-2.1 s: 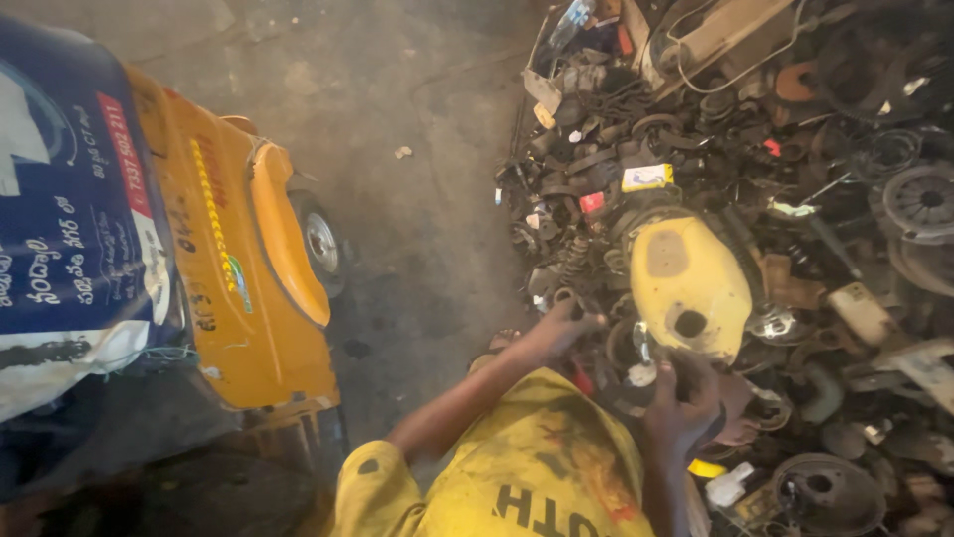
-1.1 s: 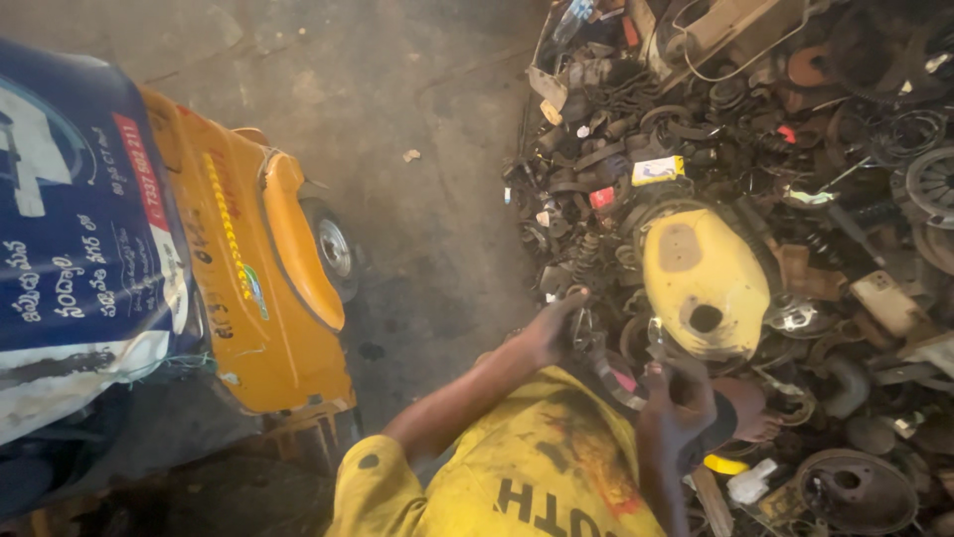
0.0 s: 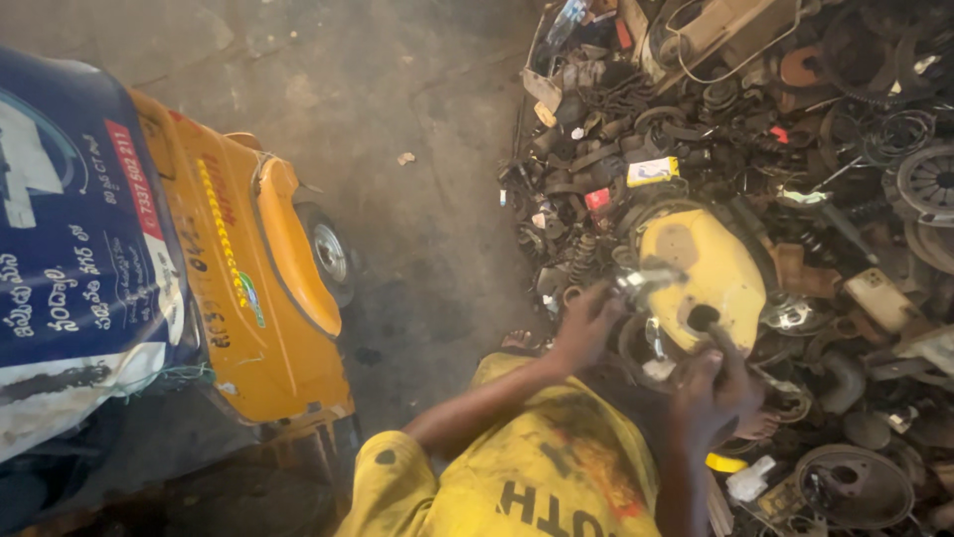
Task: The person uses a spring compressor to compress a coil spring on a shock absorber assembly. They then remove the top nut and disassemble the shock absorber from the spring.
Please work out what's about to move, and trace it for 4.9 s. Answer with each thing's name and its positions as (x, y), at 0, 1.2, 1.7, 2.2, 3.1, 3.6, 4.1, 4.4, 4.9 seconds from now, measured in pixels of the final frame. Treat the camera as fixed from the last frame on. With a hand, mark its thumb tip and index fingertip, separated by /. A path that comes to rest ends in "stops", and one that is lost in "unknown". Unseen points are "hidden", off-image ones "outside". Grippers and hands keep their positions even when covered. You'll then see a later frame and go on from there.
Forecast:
red-handled metal band wrench: (641, 295) (647, 310) (662, 328) (638, 334) (647, 342) (630, 347) (632, 351) (643, 356) (638, 370)
left hand: (618, 307)/(622, 296) (606, 303)/(611, 281) (614, 338)/(625, 318) (609, 319)/(625, 310) (624, 325)/(636, 324) (610, 321)/(635, 313) (607, 327)/(628, 313) (624, 347)/(637, 342) (619, 370)/(631, 350)
right hand: (710, 360)/(711, 332) (732, 390)/(736, 374) (794, 402)/(794, 384) (753, 397)/(758, 389) (739, 426)/(747, 423) (682, 467)/(686, 464) (688, 423)/(700, 416) (665, 399)/(680, 386) (683, 392)/(688, 377)

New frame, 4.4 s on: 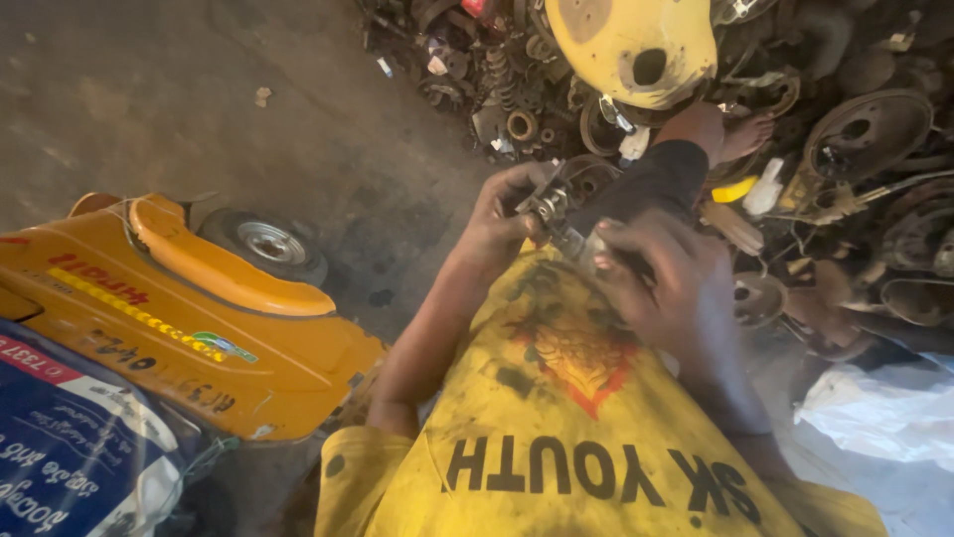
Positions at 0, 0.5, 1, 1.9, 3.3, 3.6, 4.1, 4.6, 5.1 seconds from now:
red-handled metal band wrench: (560, 221) (572, 226) (578, 222) (581, 232) (562, 292) (564, 303) (569, 312) (565, 305) (577, 284)
left hand: (535, 224)/(555, 198) (557, 232)/(562, 197) (562, 240)/(565, 207) (556, 249)/(560, 213) (576, 311)/(573, 265) (537, 330)/(561, 244) (536, 333)/(549, 283) (523, 330)/(531, 266) (549, 292)/(532, 253)
right hand: (602, 258)/(610, 236) (621, 234)/(620, 213) (620, 219)/(631, 189) (644, 222)/(648, 183) (554, 249)/(550, 221) (566, 253)/(560, 250) (580, 275)/(565, 264) (591, 272)/(572, 260) (594, 256)/(578, 252)

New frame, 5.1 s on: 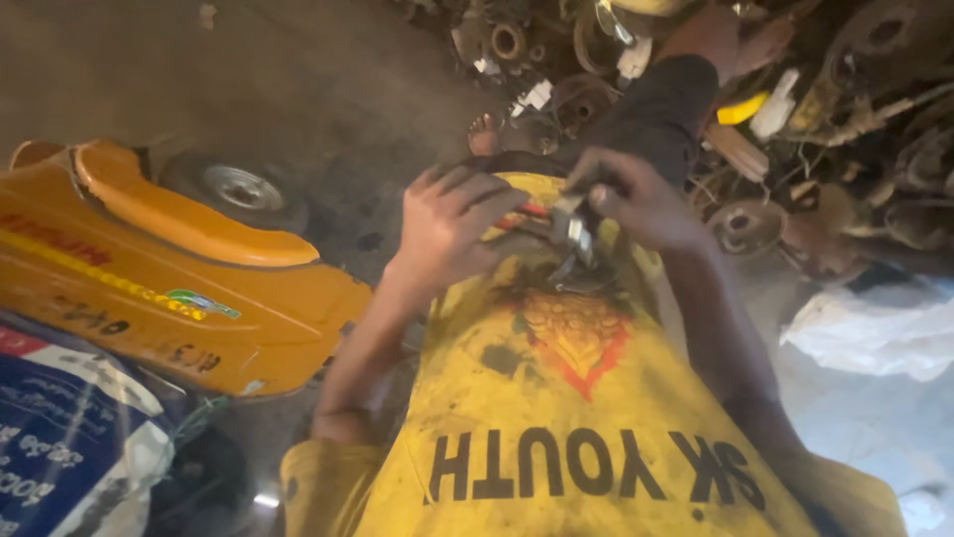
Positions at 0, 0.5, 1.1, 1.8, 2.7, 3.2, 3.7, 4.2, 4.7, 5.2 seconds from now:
red-handled metal band wrench: (566, 231) (545, 121) (492, 147) (560, 142) (567, 204) (573, 229) (582, 196) (620, 168) (621, 171) (638, 193)
left hand: (535, 243)/(514, 199) (475, 168)/(456, 126) (462, 145)/(452, 93) (484, 72)/(525, 79) (432, 40)/(486, 122) (440, 91)/(506, 138) (455, 39)/(514, 113) outside/(599, 56) outside/(649, 58) (684, 8)/(673, 84)
right hand: (586, 198)/(568, 193) (642, 99)/(626, 99) (614, 176)/(561, 174) (648, 179)/(668, 141) (642, 174)/(603, 168) (617, 224)/(596, 198) (627, 225)/(619, 189) (654, 219)/(653, 184) (650, 197)/(650, 205) (701, 165)/(708, 171)

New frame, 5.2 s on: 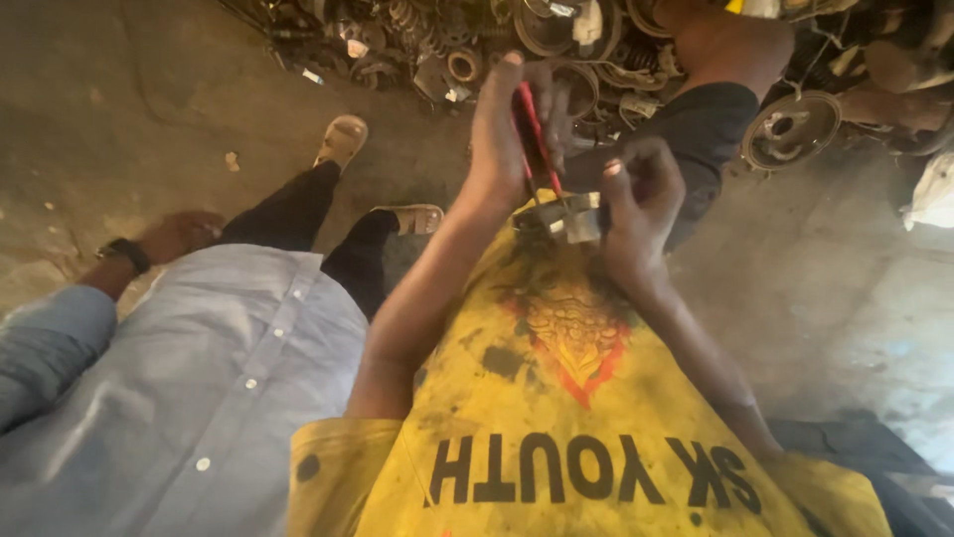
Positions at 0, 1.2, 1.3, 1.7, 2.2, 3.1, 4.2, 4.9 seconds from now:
red-handled metal band wrench: (555, 218) (576, 231) (576, 230) (556, 191) (492, 133) (455, 97) (479, 87) (481, 72)
left hand: (508, 54)/(536, 115) (573, 102)/(588, 151) (567, 99)/(586, 145) (478, 44)/(509, 84) (344, 59)/(363, 87) (326, 81)/(361, 64) (423, 33)/(414, 20) (454, 50)/(381, 16)
right hand: (611, 163)/(620, 166) (609, 174)/(624, 172) (618, 172)/(628, 172) (624, 164)/(620, 176) (566, 160)/(567, 172) (646, 67)/(644, 89) (587, 113)/(587, 137) (548, 113)/(543, 114)

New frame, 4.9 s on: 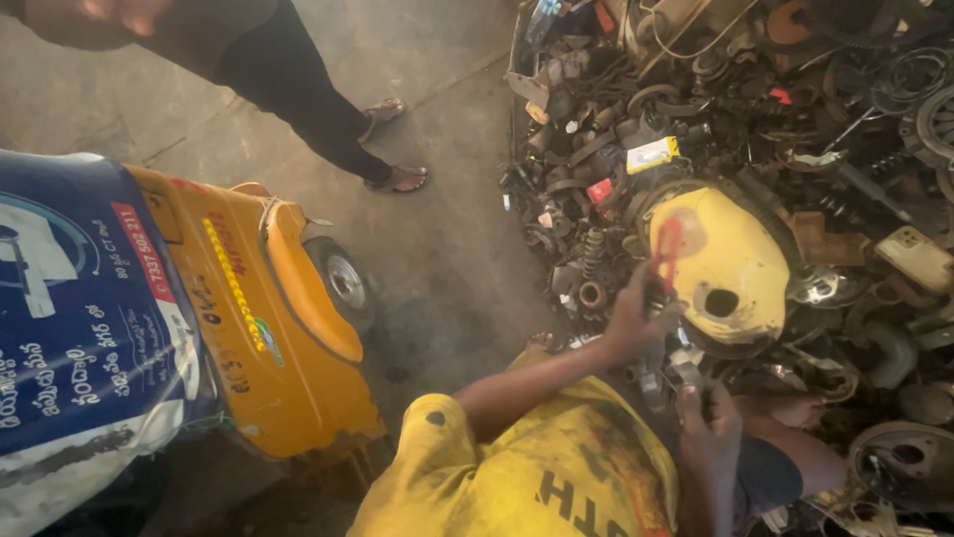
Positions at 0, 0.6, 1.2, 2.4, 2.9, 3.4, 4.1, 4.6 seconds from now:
red-handled metal band wrench: (678, 328) (692, 348) (696, 369) (683, 383) (687, 389) (682, 380) (680, 381) (676, 386)
left hand: (679, 305)/(664, 254) (692, 331)/(706, 327) (681, 364)/(700, 351) (671, 388)/(675, 366) (682, 394)/(689, 372) (679, 384)/(678, 363) (670, 387)/(665, 375) (669, 392)/(667, 376)
right hand: (689, 387)/(680, 384) (672, 386)/(685, 374) (691, 389)/(699, 374) (694, 390)/(727, 358) (716, 391)/(725, 374) (699, 391)/(697, 370) (694, 391)/(692, 387) (694, 386)/(690, 389)

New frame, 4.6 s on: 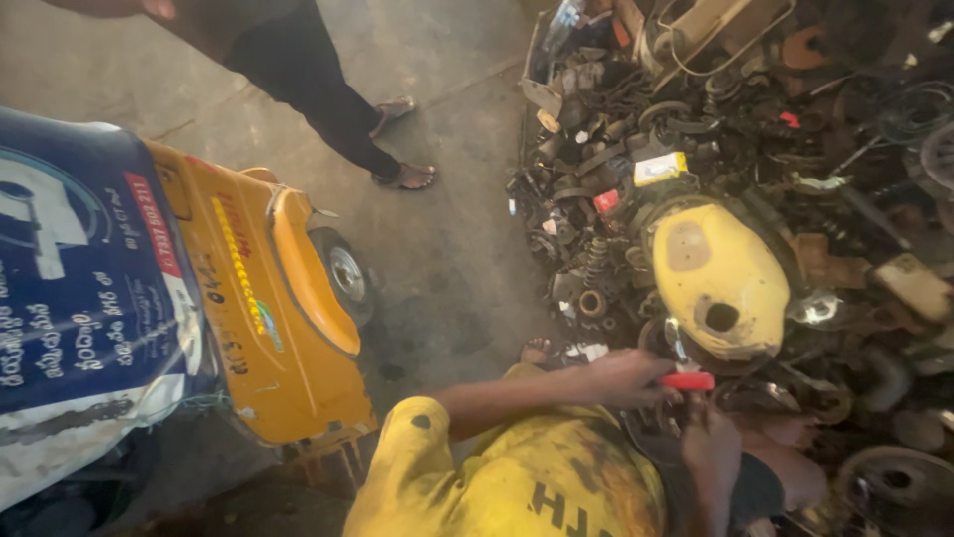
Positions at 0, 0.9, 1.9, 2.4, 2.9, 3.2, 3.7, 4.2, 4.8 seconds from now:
red-handled metal band wrench: (678, 392) (672, 413) (660, 405) (683, 365) (704, 344) (708, 340) (693, 340) (683, 339) (682, 349)
left hand: (672, 397)/(670, 381) (668, 413)/(680, 395) (657, 401)/(671, 387) (670, 257)/(696, 281) (663, 208)/(704, 275) (655, 193)/(702, 262) (693, 192)/(705, 261) (686, 169)/(709, 252) (715, 211)/(740, 276)
right hand: (695, 394)/(690, 398) (685, 420)/(695, 413) (676, 422)/(685, 419) (776, 472)/(761, 462) (755, 451)/(786, 440) (727, 428)/(763, 415) (677, 401)/(751, 353) (711, 442)/(682, 349) (705, 400)/(676, 373)

